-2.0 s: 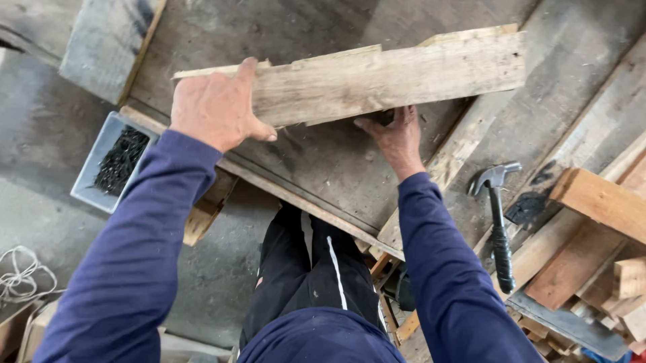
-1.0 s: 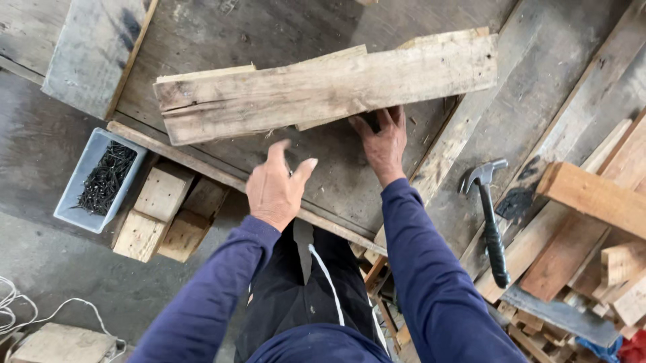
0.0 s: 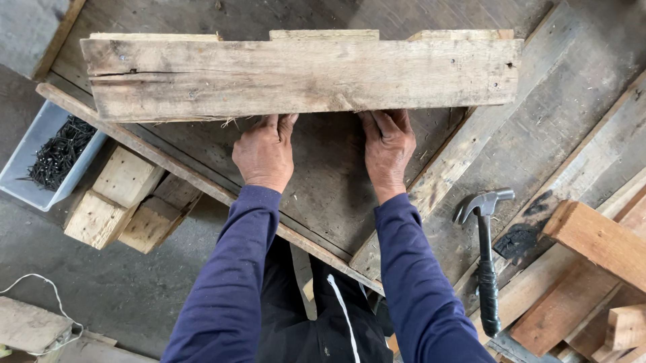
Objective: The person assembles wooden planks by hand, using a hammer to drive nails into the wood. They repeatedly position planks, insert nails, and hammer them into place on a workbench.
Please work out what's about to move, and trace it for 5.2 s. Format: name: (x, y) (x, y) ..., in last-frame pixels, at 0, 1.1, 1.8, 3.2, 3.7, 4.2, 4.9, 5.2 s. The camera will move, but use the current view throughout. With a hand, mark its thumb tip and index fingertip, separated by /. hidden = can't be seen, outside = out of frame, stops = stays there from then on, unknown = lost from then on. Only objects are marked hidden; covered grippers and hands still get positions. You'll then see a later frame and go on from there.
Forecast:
weathered plank with wooden blocks: (303, 77) (291, 78) (272, 71) (305, 74) (305, 77) (307, 76) (297, 79) (297, 79)
bunch of dark nails: hidden hidden (153, 37) hidden hidden hidden (218, 52) (182, 19)
left hand: (301, 100)/(285, 106) (297, 106)/(273, 90) outside (282, 123)/(273, 33) (286, 119)/(273, 34) (289, 121)/(273, 39) (229, 38)/(223, 32) outside/(209, 0)
right hand: (358, 92)/(364, 79) (339, 120)/(366, 82) (229, 156)/(229, 112) (307, 102)/(333, 60) (311, 102)/(330, 57) (307, 99)/(323, 52) (328, 123)/(359, 74) (327, 130)/(357, 84)

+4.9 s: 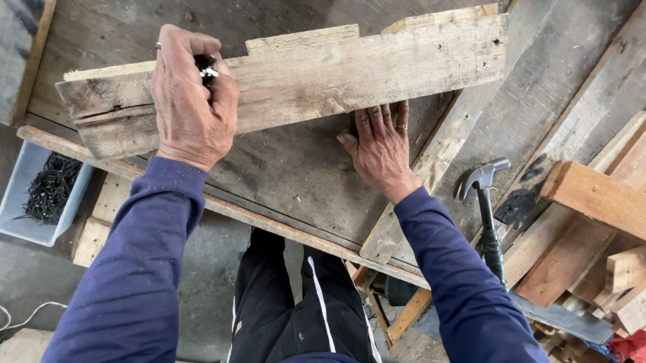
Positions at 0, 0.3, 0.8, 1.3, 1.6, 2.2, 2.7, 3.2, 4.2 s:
weathered plank with wooden blocks: (288, 87) (288, 87) (288, 82) (273, 84) (281, 82) (293, 77) stops
bunch of dark nails: (207, 73) (168, 49) (167, 41) (149, 37) hidden hidden hidden (202, 225) (285, 115)
left hand: (216, 56)/(209, 51) (188, 21)/(191, 25) (191, 7)/outside outside (188, 140)/(130, 49) (138, 157)/(82, 59) (136, 141)/(96, 84) (194, 201)/(204, 189) (317, 109)/(322, 111)
right hand: (325, 123)/(348, 69) (325, 130)/(348, 80) (211, 152)/(209, 108) (171, 147)/(195, 101) (179, 149)/(199, 100) (188, 150)/(209, 104) (189, 152)/(210, 107) (191, 150)/(209, 93) (406, 152)/(429, 131)

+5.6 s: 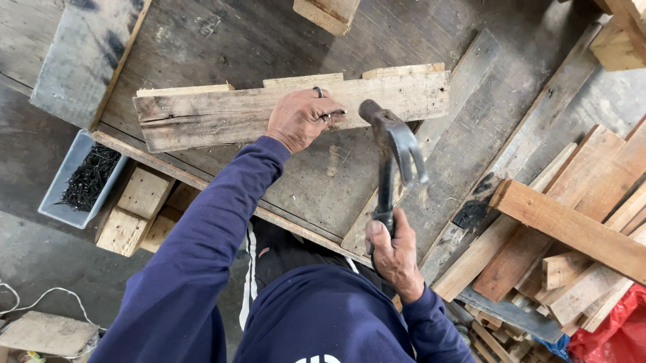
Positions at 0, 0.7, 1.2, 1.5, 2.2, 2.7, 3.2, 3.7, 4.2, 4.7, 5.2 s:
claw hammer with black grip: (387, 187) (385, 190) (367, 186) (372, 190) (386, 179) (387, 179) (372, 178) (374, 170) (343, 176) (336, 188) (338, 187)
bunch of dark nails: (326, 117) (306, 97) (295, 83) hidden hidden hidden (274, 86) (223, 99) (237, 111) (252, 98) (263, 108)
left hand: (343, 120)/(344, 111) (324, 87)/(333, 86) (310, 65)/(317, 53) (300, 73)/(310, 47) (302, 79)/(301, 46) (295, 60)/(291, 57) (280, 51)/(281, 50) (251, 69)/(261, 73) (269, 96)/(276, 101) (282, 94)/(278, 84) (288, 102)/(286, 91)
right hand: (373, 220)/(375, 218) (371, 216)/(370, 220) (354, 201)/(356, 207) (363, 207)/(360, 215) (384, 207)/(382, 209) (379, 200)/(377, 203) (366, 198)/(370, 203) (365, 192)/(368, 195) (333, 198)/(339, 203) (326, 209)/(329, 213) (328, 210)/(331, 216)

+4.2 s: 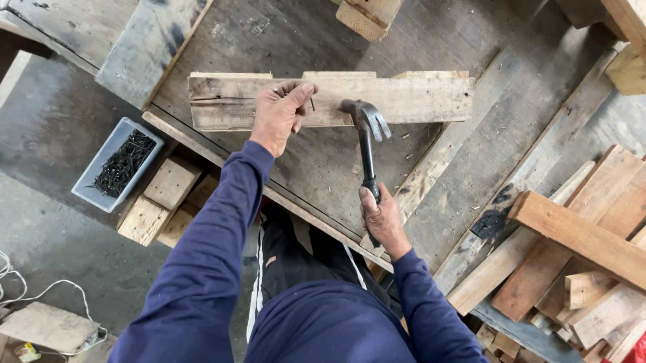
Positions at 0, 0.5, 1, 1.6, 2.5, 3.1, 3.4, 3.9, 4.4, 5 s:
weathered plank with wooden blocks: (331, 101) (331, 101) (331, 101) (331, 101) (320, 96) (317, 97) (322, 100) (322, 103) (338, 99) (482, 81)
claw hammer with black grip: (368, 169) (361, 180) (362, 181) (413, 162) (385, 148) (363, 160) (331, 184) (339, 198) stops
bunch of dark nails: (281, 93) (295, 83) (303, 94) (287, 80) hidden hidden hidden hidden hidden hidden
left hand: (312, 81)/(316, 87) (323, 80)/(320, 72) (326, 90)/(326, 79) (309, 67)/(310, 59) (265, 31)/(268, 37) (271, 37)/(272, 41) (277, 36)/(275, 52) (261, 120)/(268, 137) (275, 109)/(281, 124) (438, 113)/(420, 125)
right hand: (359, 187)/(363, 195) (352, 197)/(353, 203) (352, 199)/(354, 207) (383, 207)/(379, 201) (380, 196)/(373, 198) (346, 187)/(348, 190) (336, 216)/(348, 213) (432, 109)/(474, 96) (473, 77)/(459, 79) (610, 140)/(600, 134)

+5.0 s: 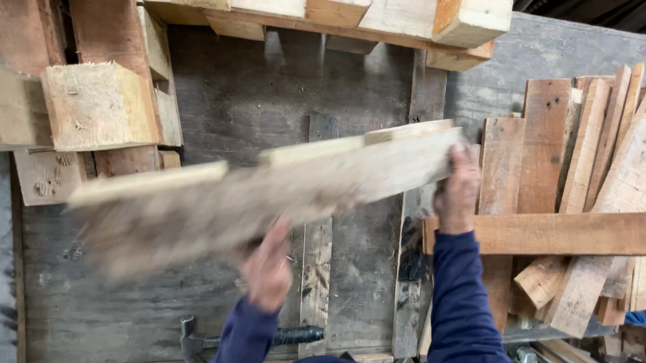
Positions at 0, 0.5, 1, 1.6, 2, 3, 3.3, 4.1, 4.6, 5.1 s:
weathered plank with wooden blocks: (278, 197) (328, 67) (314, 52) (281, 110) hidden hidden hidden hidden hidden hidden
yellowish wooden block: outside outside outside outside outside outside outside (176, 350) outside (296, 348)
pale rough wooden block: hidden hidden hidden hidden (167, 361) (167, 361) (167, 361) (174, 347) outside (149, 350)
left hand: (276, 225)/(269, 242) (294, 63)/(290, 79) (274, 46)/(272, 75) (266, 244)/(276, 245) outside outside outside (180, 336)/(165, 335) outside (163, 359)/(139, 339)
right hand: (456, 148)/(452, 135) (464, 81)/(461, 69) (459, 62)/(461, 59) (261, 288)/(253, 278) outside outside outside (147, 358)/(160, 319) outside/(240, 331) outside/(334, 327)

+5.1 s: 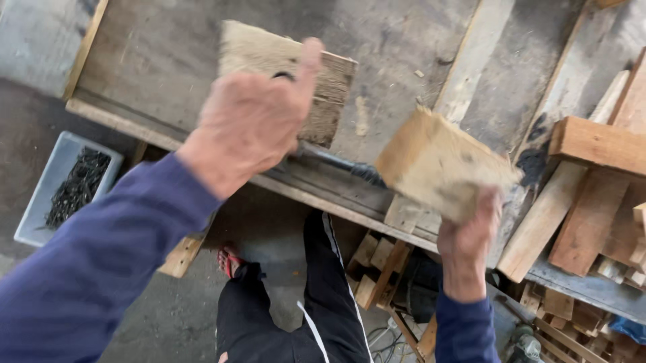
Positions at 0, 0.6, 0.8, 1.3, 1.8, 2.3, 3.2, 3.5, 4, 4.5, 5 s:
claw hammer with black grip: (343, 163) (343, 163) (343, 163) (343, 163) (343, 163) (343, 163) (343, 163) (343, 163) (343, 163) (340, 168) (364, 148)
yellowish wooden block: (446, 166) (391, 92) (310, 56) stops
pale rough wooden block: (288, 86) (306, 55) (314, 49) (314, 49) (314, 49) (314, 49) (248, 41) (206, 24) (213, 21) (201, 23) (201, 23)
small yellow-orange wooden block: (182, 256) (182, 256) (182, 256) (182, 256) (182, 257) (282, 245) (388, 124) (354, 111) (364, 114) (432, 164) (412, 231)
left hand: (288, 114)/(302, 46) (321, 88)/(337, 22) (364, 140)/(343, 91) (175, 257)/(176, 262) (160, 259)/(165, 254) (213, 257)/(223, 246) (286, 99)/(297, 42) (259, 95)/(263, 11) (275, 54)/outside (313, 163)/(322, 126) (373, 152)/(368, 151)
right hand: (495, 188)/(480, 169) (414, 94)/(416, 102) (398, 139)/(423, 109) (157, 281)/(140, 256) (143, 267)/(110, 249) (270, 283)/(292, 221) (403, 155)/(436, 87) (368, 135)/(388, 57) (364, 135)/(391, 46) (436, 182)/(495, 126) (421, 259)/(453, 201)

